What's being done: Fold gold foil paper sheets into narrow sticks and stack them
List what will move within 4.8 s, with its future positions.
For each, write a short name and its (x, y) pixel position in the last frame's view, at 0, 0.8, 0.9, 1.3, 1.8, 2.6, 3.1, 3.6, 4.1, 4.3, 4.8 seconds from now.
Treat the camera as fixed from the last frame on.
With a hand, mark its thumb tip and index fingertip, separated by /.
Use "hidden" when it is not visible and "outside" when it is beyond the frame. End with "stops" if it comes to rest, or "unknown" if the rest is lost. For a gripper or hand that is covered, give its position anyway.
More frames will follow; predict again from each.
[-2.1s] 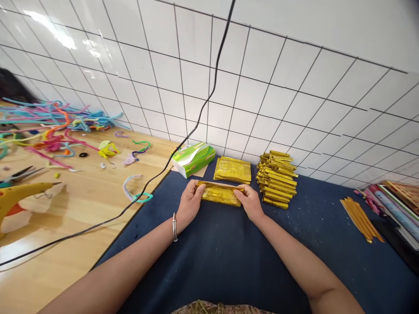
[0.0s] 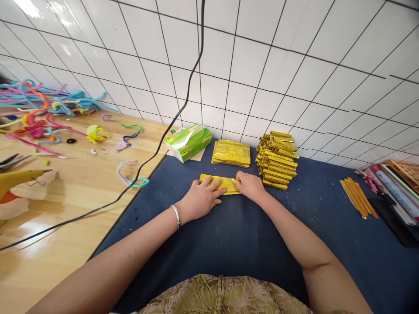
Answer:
left hand: (220, 200)/(228, 190) (230, 201)/(237, 191) (230, 201)/(236, 193) (226, 199)/(232, 195) (222, 169)/(224, 161) (217, 186)/(219, 172) (208, 188)/(208, 172) (203, 190)/(205, 173) (204, 191)/(204, 181) (203, 188)/(204, 183) (202, 190)/(202, 191)
right hand: (236, 181)/(239, 180) (238, 181)/(240, 178) (230, 178)/(230, 174) (219, 179)/(218, 173) unknown

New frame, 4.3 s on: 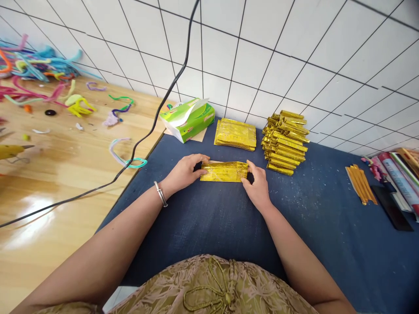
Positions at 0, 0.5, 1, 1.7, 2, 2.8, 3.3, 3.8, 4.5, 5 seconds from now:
gold foil paper sheet: (224, 172) (226, 170) (226, 170) (227, 169) (227, 169) (229, 168) (227, 172) (231, 179) (234, 182) (234, 183)
left hand: (207, 171)/(208, 166) (207, 174)/(207, 175) (208, 181)/(212, 181) (211, 173)/(207, 173) (212, 174)/(213, 172) (226, 197)/(234, 183) (220, 179)/(224, 173) (220, 180)/(224, 173) (230, 194)/(237, 178) (232, 195)/(237, 179)
right hand: (246, 179)/(247, 162) (247, 177)/(244, 179) (242, 185)/(242, 189) (242, 179)/(248, 184) (242, 179)/(248, 183) (246, 178)/(248, 174) (235, 185)/(234, 183) (236, 185)/(238, 178) (236, 188)/(238, 172) (237, 188)/(240, 171)

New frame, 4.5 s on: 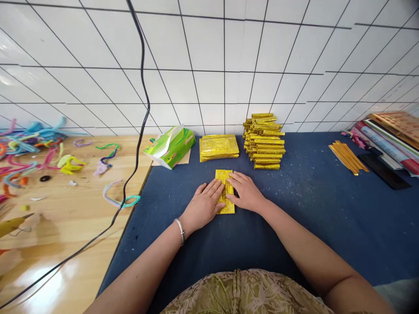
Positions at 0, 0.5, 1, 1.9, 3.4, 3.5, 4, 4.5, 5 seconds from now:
right hand: (228, 196)/(227, 180) (230, 196)/(228, 179) (229, 196)/(227, 179) (228, 197)/(225, 181) (228, 197)/(225, 181) (228, 197)/(225, 181) (228, 198)/(228, 177) (227, 197)/(227, 177) (220, 181)/(215, 174)

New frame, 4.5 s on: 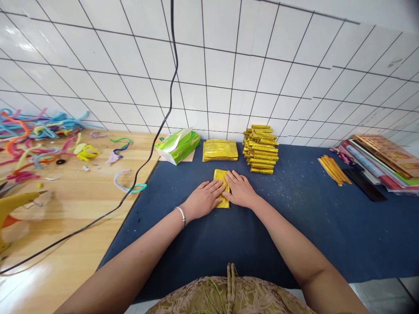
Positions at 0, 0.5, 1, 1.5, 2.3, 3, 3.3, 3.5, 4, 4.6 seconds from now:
left hand: (222, 199)/(227, 187) (222, 198)/(226, 186) (222, 204)/(225, 188) (222, 209)/(226, 194) (236, 228)/(235, 200) (235, 228)/(233, 200) (235, 228)/(233, 200) (236, 233)/(234, 204) (231, 208)/(233, 196) (234, 223)/(234, 199)
right hand: (223, 193)/(226, 175) (219, 177)/(215, 172) (208, 169)/(209, 167) (208, 168)/(209, 167) (209, 168)/(210, 167) (216, 189)/(212, 177) unknown

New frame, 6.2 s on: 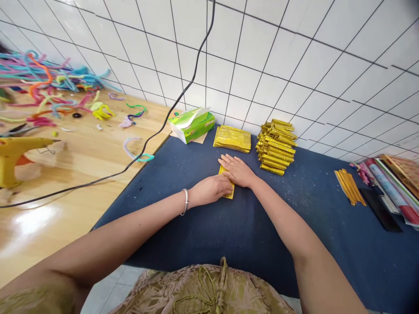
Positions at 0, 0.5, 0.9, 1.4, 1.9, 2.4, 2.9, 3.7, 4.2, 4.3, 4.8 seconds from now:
left hand: (231, 191)/(234, 193) (228, 194)/(234, 194) (228, 195)/(235, 195) (228, 195)/(234, 197) (225, 196)/(234, 199) (222, 192)/(232, 198) (220, 192)/(231, 198) (218, 193)/(236, 195) (220, 194)/(237, 194) (220, 196)/(237, 197) (223, 224)/(236, 201)

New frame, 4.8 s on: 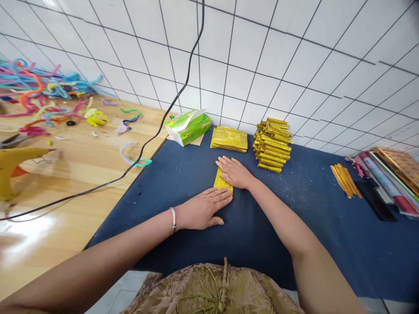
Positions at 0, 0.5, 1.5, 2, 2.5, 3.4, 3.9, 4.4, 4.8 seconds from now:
gold foil paper sheet: (224, 181) (225, 181) (225, 177) (224, 177) (224, 174) stops
left hand: (223, 224)/(235, 200) (223, 190)/(232, 193) (220, 187)/(224, 188) (213, 196)/(218, 190) (216, 193)/(220, 191) (219, 186)/(220, 188) stops
right hand: (222, 174)/(217, 163) (222, 174)/(217, 163) (232, 201)/(229, 187) (231, 200)/(229, 194) (234, 193)/(231, 189) (233, 188)/(231, 189) stops

